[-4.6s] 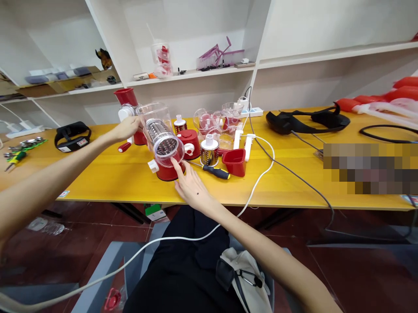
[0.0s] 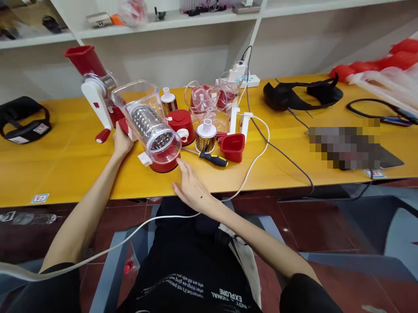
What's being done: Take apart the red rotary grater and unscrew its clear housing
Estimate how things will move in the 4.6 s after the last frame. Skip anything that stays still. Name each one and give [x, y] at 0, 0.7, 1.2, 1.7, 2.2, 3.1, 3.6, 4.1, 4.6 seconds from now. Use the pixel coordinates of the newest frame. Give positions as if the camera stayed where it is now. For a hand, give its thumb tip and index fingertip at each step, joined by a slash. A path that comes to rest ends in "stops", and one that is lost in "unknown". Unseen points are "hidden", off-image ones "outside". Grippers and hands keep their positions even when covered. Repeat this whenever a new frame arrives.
red rotary grater with clear housing: [154, 133] [154, 133] [154, 133] [154, 133] [156, 133] [158, 130] [160, 131] [159, 132] [165, 136]
red cup-shaped food pusher: hidden [121, 139] [124, 147] [129, 150] stops
right hand: [176, 181]/[176, 158] [176, 182]/[176, 161] [173, 182]/[173, 164] [173, 182]/[173, 163] [172, 182]/[173, 167] [172, 183]/[173, 165] [172, 183]/[174, 164] [173, 182]/[174, 164] [173, 181]/[175, 158]

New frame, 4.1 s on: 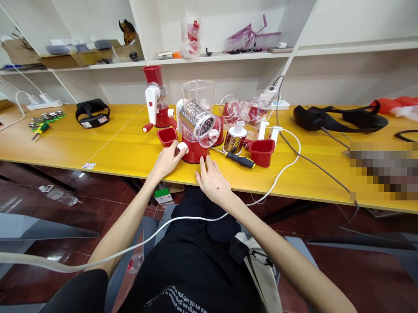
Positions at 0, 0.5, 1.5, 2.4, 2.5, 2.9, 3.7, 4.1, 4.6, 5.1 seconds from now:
right hand: [197, 173]/[201, 159] [199, 171]/[204, 151] stops

